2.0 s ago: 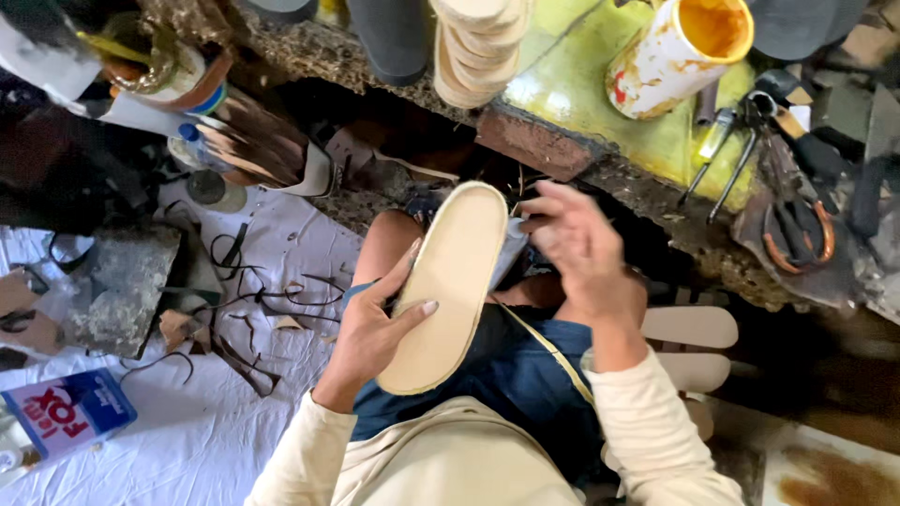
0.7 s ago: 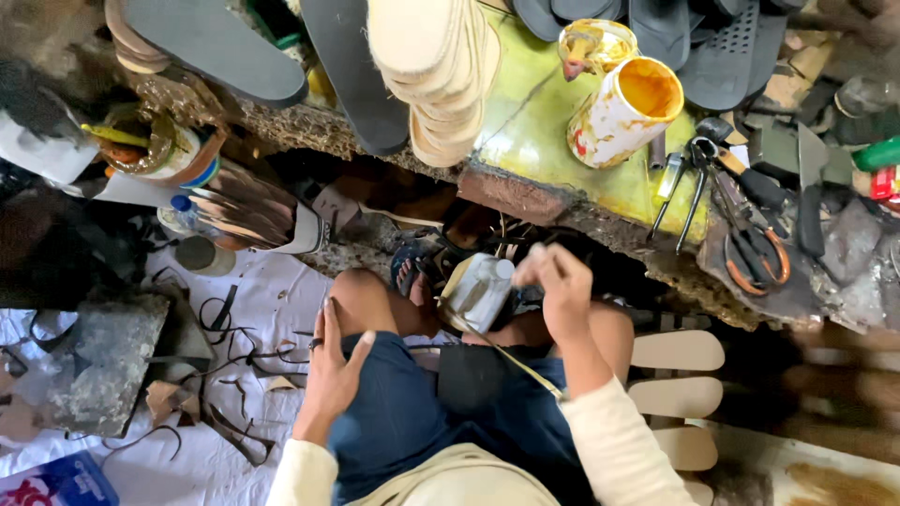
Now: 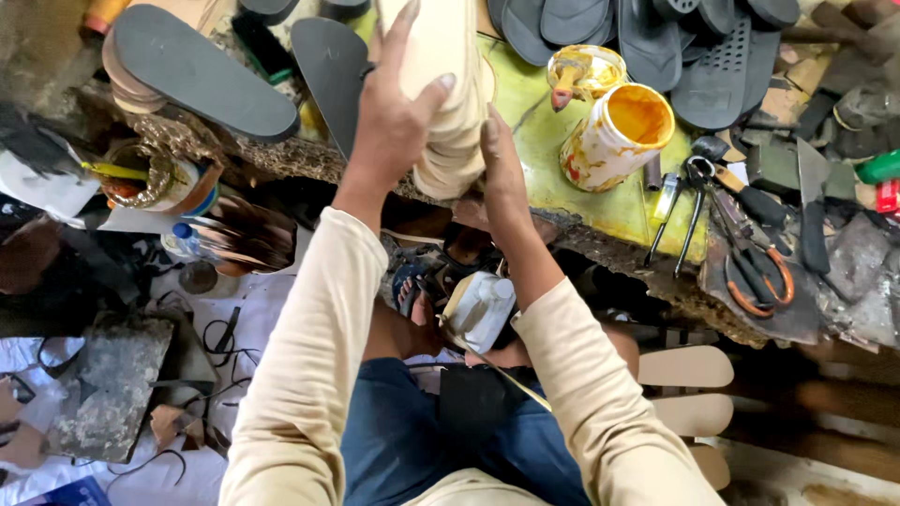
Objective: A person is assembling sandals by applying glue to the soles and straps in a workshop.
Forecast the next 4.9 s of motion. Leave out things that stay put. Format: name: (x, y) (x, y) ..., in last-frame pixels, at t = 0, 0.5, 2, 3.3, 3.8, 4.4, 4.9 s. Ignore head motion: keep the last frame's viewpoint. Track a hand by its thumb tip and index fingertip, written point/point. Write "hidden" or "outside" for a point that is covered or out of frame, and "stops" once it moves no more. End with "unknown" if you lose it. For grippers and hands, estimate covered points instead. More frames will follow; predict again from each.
beige sole with edge trim: (426, 39) (437, 59) (437, 59) (444, 101) (385, 362) (391, 390) (397, 387)
stack of beige soles: (453, 134) (445, 156) stops
left hand: (445, 76)/(419, 4) (376, 83)/(338, 36) (351, 356)/(316, 347) (334, 353)/(334, 310) (342, 342)/(328, 308) (367, 376)/(359, 345) (369, 369)/(363, 339)
right hand: (491, 127)/(488, 103) (550, 114)/(525, 81) (507, 398)/(507, 387) (438, 166)/(476, 105) (465, 411)/(463, 371) (402, 381)/(377, 362) (389, 355)/(383, 372)

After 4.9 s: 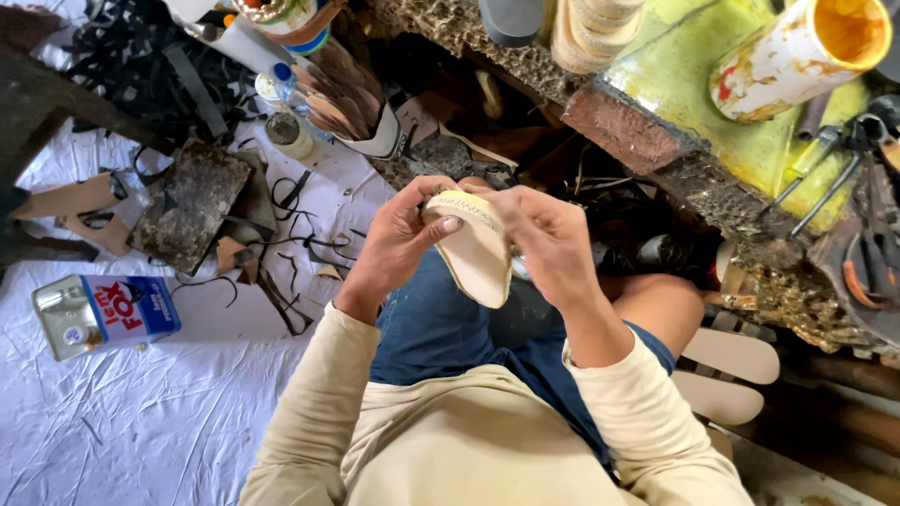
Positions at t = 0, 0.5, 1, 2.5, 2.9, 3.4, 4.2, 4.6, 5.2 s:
beige sole with edge trim: (472, 247) (458, 250) (457, 257) (485, 299) (482, 309) (477, 304) (477, 245) (472, 214) (473, 255)
left hand: (455, 219)/(456, 191) (443, 197)/(448, 177) (440, 195)/(449, 189) (489, 228)/(500, 192) (483, 234)/(494, 194) (471, 211)/(497, 190) (433, 173)/(450, 150) (422, 145)/(442, 127) (456, 185)/(470, 153)
right hand: (493, 195)/(477, 215) (505, 204)/(464, 193) (479, 221)/(463, 203) (518, 257)/(540, 212) (516, 256)/(524, 217) (525, 247)/(527, 215) (482, 314)/(502, 259) (468, 283)/(505, 235) (505, 284)/(523, 233)

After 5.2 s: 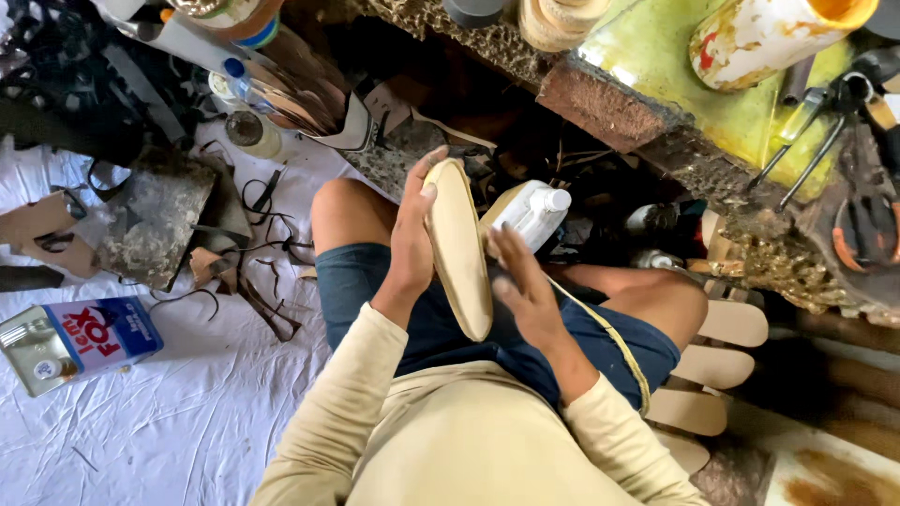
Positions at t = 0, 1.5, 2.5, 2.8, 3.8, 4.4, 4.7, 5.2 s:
beige sole with edge trim: (457, 249) (499, 285) (520, 268) (530, 274) (524, 251) (510, 257) (509, 242) (535, 257)
left hand: (429, 185)/(441, 147) (480, 218)/(509, 191) (440, 167)/(499, 171) (491, 203)/(504, 179) (469, 196)/(476, 178) (436, 168)/(506, 168) (430, 168)/(498, 164) (553, 277)/(542, 171)
right hand: (491, 281)/(505, 226) (508, 251)/(518, 212) (546, 302)/(549, 259) (555, 302)/(558, 260) (562, 272)/(567, 244) (526, 241)/(524, 219) (517, 298)/(557, 205) (528, 337)/(553, 234)

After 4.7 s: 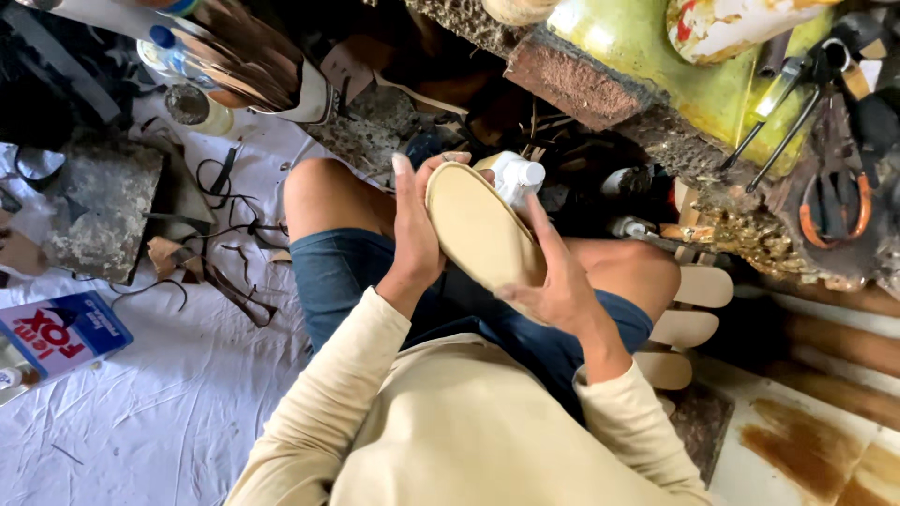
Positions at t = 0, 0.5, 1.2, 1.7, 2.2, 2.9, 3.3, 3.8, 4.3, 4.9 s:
beige sole with edge trim: (484, 238) (504, 251) (503, 244) (501, 244) (503, 252) (499, 223) (506, 249) stops
left hand: (395, 163)/(469, 154) (529, 280)/(515, 167) (494, 239)/(498, 158) (494, 215)/(496, 173) (530, 251)/(490, 161) (531, 270)/(484, 168) (510, 273)/(513, 230) (520, 282)/(519, 250) (515, 265)/(509, 236) (526, 249)/(508, 194)
right hand: (494, 295)/(533, 193) (506, 331)/(529, 222) (513, 315)/(541, 218) (508, 312)/(536, 219) (504, 313)/(506, 230) (499, 285)/(524, 228) (534, 267)/(529, 244) (535, 274)/(530, 257) (537, 258)/(522, 254) (499, 282)/(535, 246)

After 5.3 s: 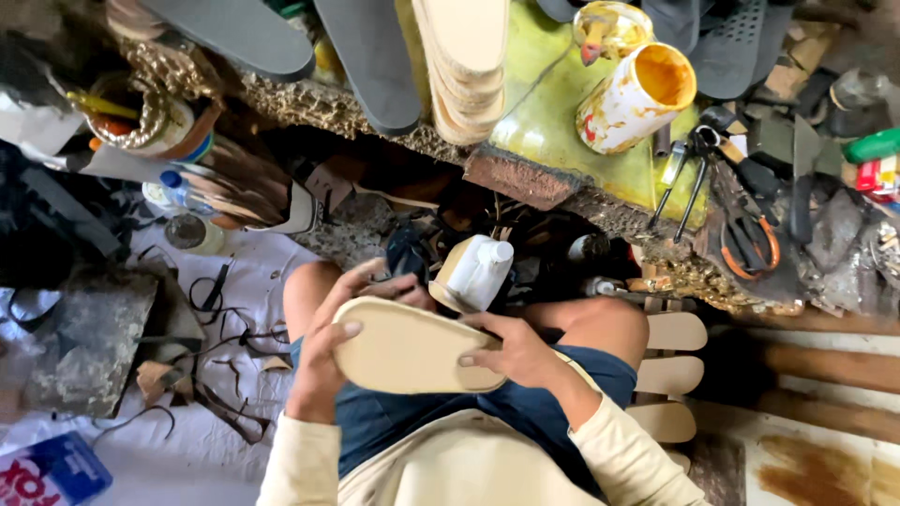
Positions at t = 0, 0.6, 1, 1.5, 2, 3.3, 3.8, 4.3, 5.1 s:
beige sole with edge trim: (416, 347) (473, 27) (510, 55) hidden hidden hidden hidden hidden hidden
plain beige sole: (674, 332) (674, 332) (674, 332) (674, 332) (670, 337) (654, 340) (641, 340) (663, 351) (603, 335)
left hand: (357, 336)/(380, 260) (339, 282)/(328, 264) (330, 271)/(328, 265) (316, 259)/(308, 257) (337, 268)/(321, 244) unknown
right hand: (462, 357)/(460, 322) (536, 27)/outside (508, 362)/(509, 367) (667, 390)/(656, 393) (635, 343)/(611, 353) (622, 326)/(615, 339) (598, 331)/(597, 350) (637, 346)/(631, 343) (560, 396)/(565, 388)

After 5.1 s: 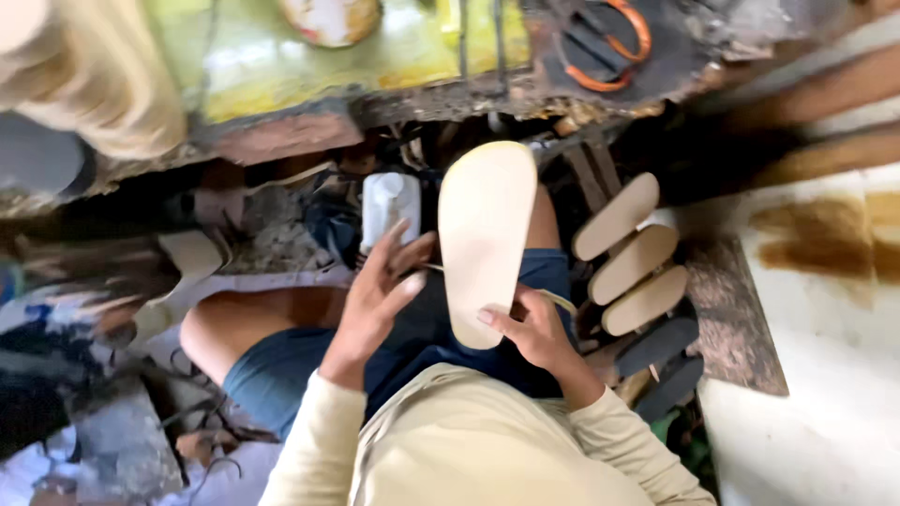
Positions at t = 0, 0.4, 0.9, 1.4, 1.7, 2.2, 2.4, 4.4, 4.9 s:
plain beige sole: (487, 239) (304, 265) (243, 381) (201, 392) stops
long beige trim strip: (558, 299) (558, 299) (445, 278) (396, 296) (409, 292) (221, 375) (111, 435) hidden hidden
white plastic jug: (391, 211) (391, 211) (391, 211) (391, 211) (391, 211) (391, 208) (407, 172) (405, 184) (380, 218)
left hand: (421, 279)/(406, 221) (236, 258)/(237, 230) (226, 362)/(182, 354) (328, 325)/(270, 283) (397, 287)/(399, 270) (260, 374)/(292, 354) outside/(110, 505) unknown
right hand: (479, 319)/(488, 303) (378, 326)/(383, 301) (481, 280)/(487, 262) (443, 291)/(440, 279) (405, 241)/(395, 234) (413, 202)/(404, 196) (434, 163)/(460, 165) (403, 172)/(423, 182) (393, 222)/(416, 223)

